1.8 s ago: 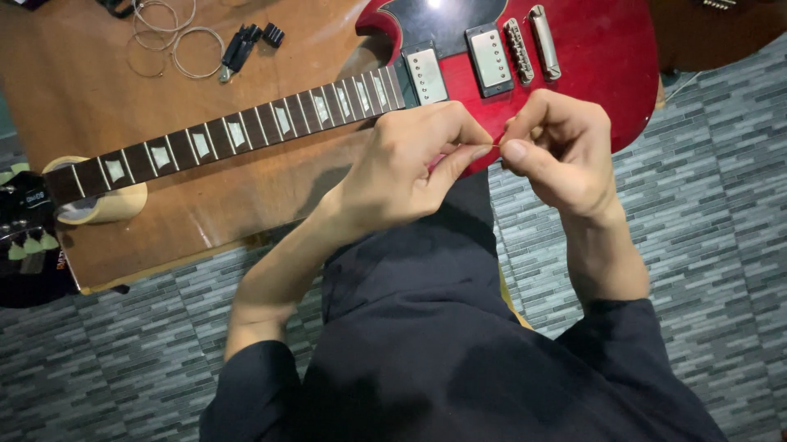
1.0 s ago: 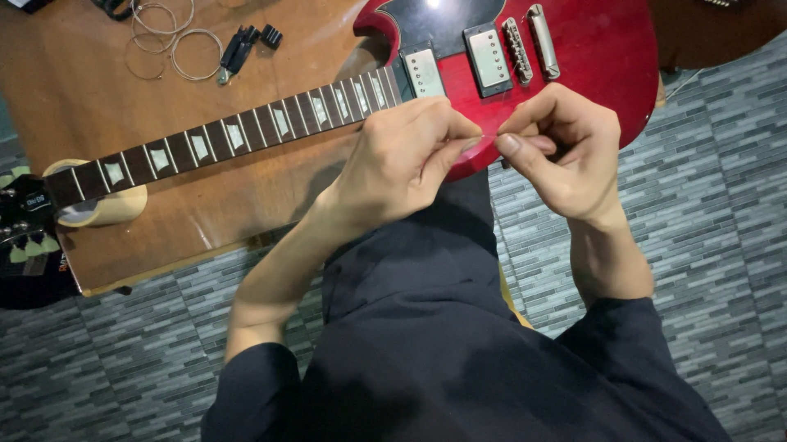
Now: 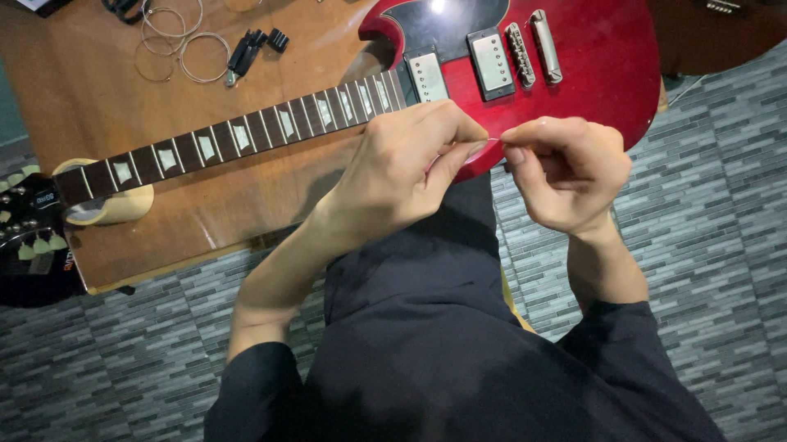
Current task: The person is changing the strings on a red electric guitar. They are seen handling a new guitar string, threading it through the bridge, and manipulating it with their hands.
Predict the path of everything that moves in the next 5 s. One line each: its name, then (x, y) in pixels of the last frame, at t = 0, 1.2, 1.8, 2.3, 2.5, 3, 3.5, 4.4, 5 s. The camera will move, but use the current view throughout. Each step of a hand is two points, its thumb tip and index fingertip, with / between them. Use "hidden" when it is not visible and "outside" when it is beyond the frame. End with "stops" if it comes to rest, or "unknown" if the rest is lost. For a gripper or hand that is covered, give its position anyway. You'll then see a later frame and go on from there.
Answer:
thin steel guitar string: (496, 139) (489, 138) (490, 138) (498, 156) (496, 153) (502, 138) (495, 152) (497, 167) (480, 156)
left hand: (479, 142)/(476, 148) (476, 140)/(472, 145) (482, 142)/(481, 149) (486, 155)/(477, 166) (484, 153)/(480, 163) (488, 142)/(487, 146) (483, 153)/(480, 162) (481, 171)/(482, 170) (470, 158)/(473, 157)
right hand: (511, 143)/(512, 138) (497, 136)/(505, 143) (500, 134)/(496, 140) (503, 161)/(506, 151) (498, 151)/(508, 150) (504, 143)/(518, 138) (501, 147)/(505, 153) (502, 170)/(505, 154) (509, 155)/(489, 163)

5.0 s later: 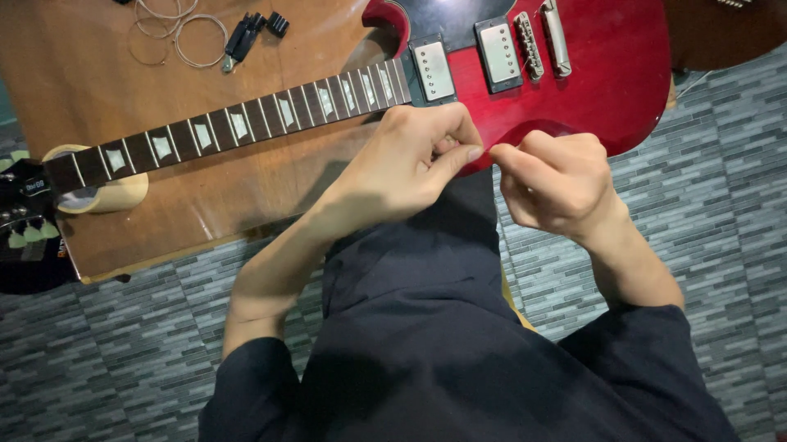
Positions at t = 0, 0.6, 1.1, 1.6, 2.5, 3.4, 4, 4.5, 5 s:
thin steel guitar string: (487, 151) (496, 140) (489, 133) (488, 140) (466, 119) (480, 145) (471, 159) (473, 161) (466, 169)
left hand: (477, 153)/(480, 153) (477, 145)/(472, 98) (476, 128)/(474, 104) (480, 136)/(480, 113) (450, 118)/(447, 102) (474, 155)/(467, 149) (452, 159)/(438, 166) stops
right hand: (517, 150)/(496, 158) (517, 138)/(514, 132) (484, 145)/(487, 134) (487, 143)/(485, 134) (475, 121)/(462, 118) (496, 143)/(486, 138) (478, 169)/(481, 151) (480, 163)/(487, 161) (478, 173)/(480, 171)

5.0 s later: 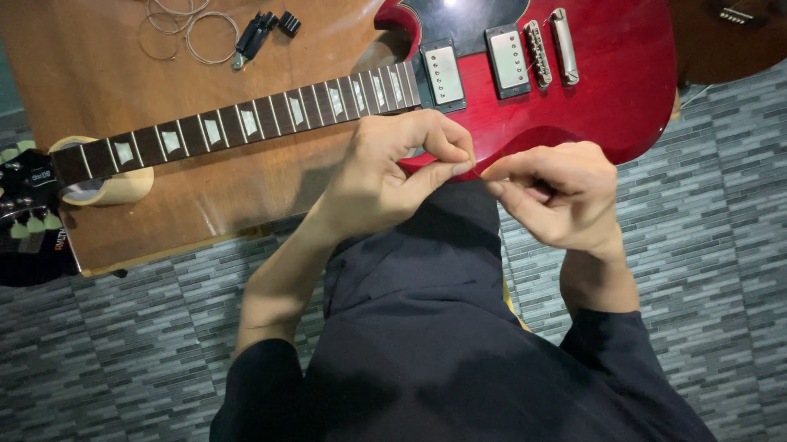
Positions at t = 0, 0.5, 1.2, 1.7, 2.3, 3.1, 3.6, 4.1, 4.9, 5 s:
thin steel guitar string: (478, 172) (483, 164) (490, 163) (487, 169) (480, 173) (475, 167) (474, 163) (458, 179) (473, 185) (467, 195)
left hand: (465, 163)/(456, 165) (469, 158)/(455, 160) (483, 174)/(481, 163) (489, 177)/(491, 167) (477, 182)/(476, 154) (466, 175)/(469, 156) (462, 168)/(468, 163) (450, 175)/(460, 166) (458, 187)/(467, 183) (456, 196)/(463, 192)
right hand: (489, 176)/(491, 175) (500, 168)/(495, 172) (503, 162)/(507, 159) (494, 168)/(485, 161) (490, 170)/(486, 161) (494, 164)/(485, 156) (494, 162)/(483, 157) (477, 175)/(469, 170) (481, 189)/(487, 181) (478, 197)/(482, 187)

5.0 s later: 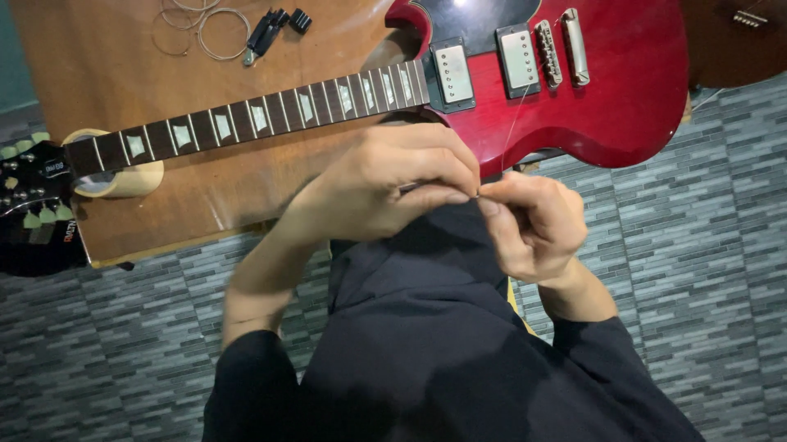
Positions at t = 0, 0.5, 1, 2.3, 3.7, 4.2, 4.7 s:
thin steel guitar string: (478, 194) (499, 200) (508, 196) (500, 206) (491, 191) (496, 179) (507, 178)
left hand: (468, 195)/(475, 191) (484, 203)/(497, 196) (494, 211)/(503, 195) (487, 210)/(497, 201) (476, 194)/(486, 189) (485, 182)/(489, 175) (498, 180)/(506, 176)
right hand: (488, 197)/(492, 187) (505, 201)/(508, 199) (521, 195)/(524, 190) (507, 206)/(519, 199) (500, 191)/(502, 195) (502, 181)/(508, 169) (521, 172)/(515, 168)

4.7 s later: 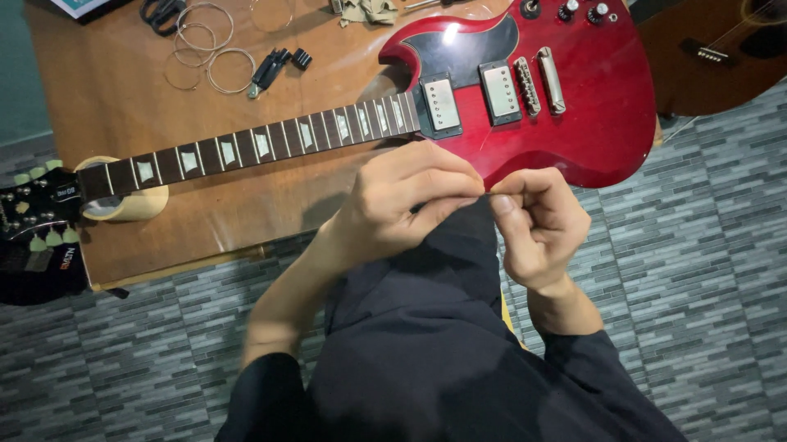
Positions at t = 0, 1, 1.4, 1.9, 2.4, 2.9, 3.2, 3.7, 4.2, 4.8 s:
thin steel guitar string: (488, 193) (475, 195) (477, 201) (475, 204) (473, 204) (470, 203) (474, 206) (470, 216) (475, 208) (468, 190)
left hand: (478, 193)/(485, 189) (472, 199)/(474, 192) (471, 206)/(475, 199) (470, 206)/(476, 196) (467, 206)/(474, 195) (471, 204)/(472, 196) (474, 211)/(474, 202) (468, 209)/(470, 211) (475, 213)/(480, 198) (467, 188)/(464, 183)
right hand: (503, 188)/(497, 185) (486, 195)/(479, 189) (486, 201)/(479, 197) (485, 198)/(476, 194) (485, 202)/(475, 198) (477, 203)/(475, 196) (482, 203)/(475, 202) (478, 213)/(471, 210) (488, 206)/(481, 201) (472, 191)/(472, 185)

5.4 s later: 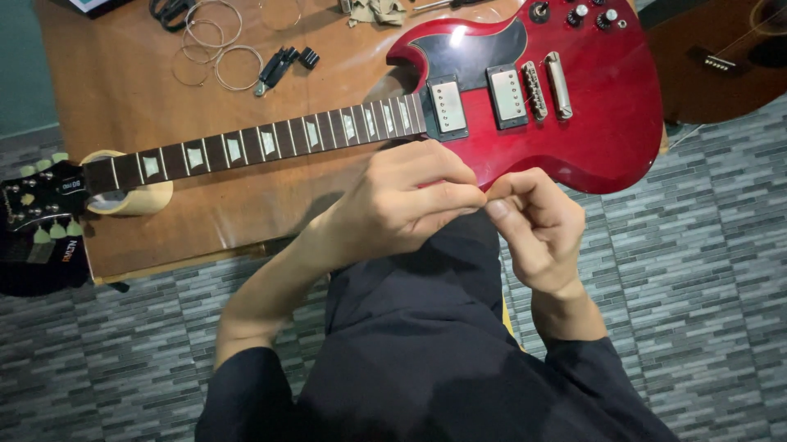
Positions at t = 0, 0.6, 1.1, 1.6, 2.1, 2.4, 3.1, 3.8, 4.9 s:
left hand: (478, 198)/(484, 198) (474, 211)/(483, 207) (469, 205)/(483, 200) (470, 202)/(481, 199) (475, 199)/(466, 187) (467, 191)/(458, 188) (467, 190)/(455, 189) (480, 211)/(473, 193) (479, 200)/(464, 200)
right hand: (496, 195)/(488, 196) (495, 202)/(489, 197) (500, 199)/(493, 196) (487, 199)/(482, 192) (490, 199)/(490, 196) (486, 191)/(493, 184) (491, 192)/(498, 191) (485, 211)/(484, 203) (473, 195)/(472, 190)

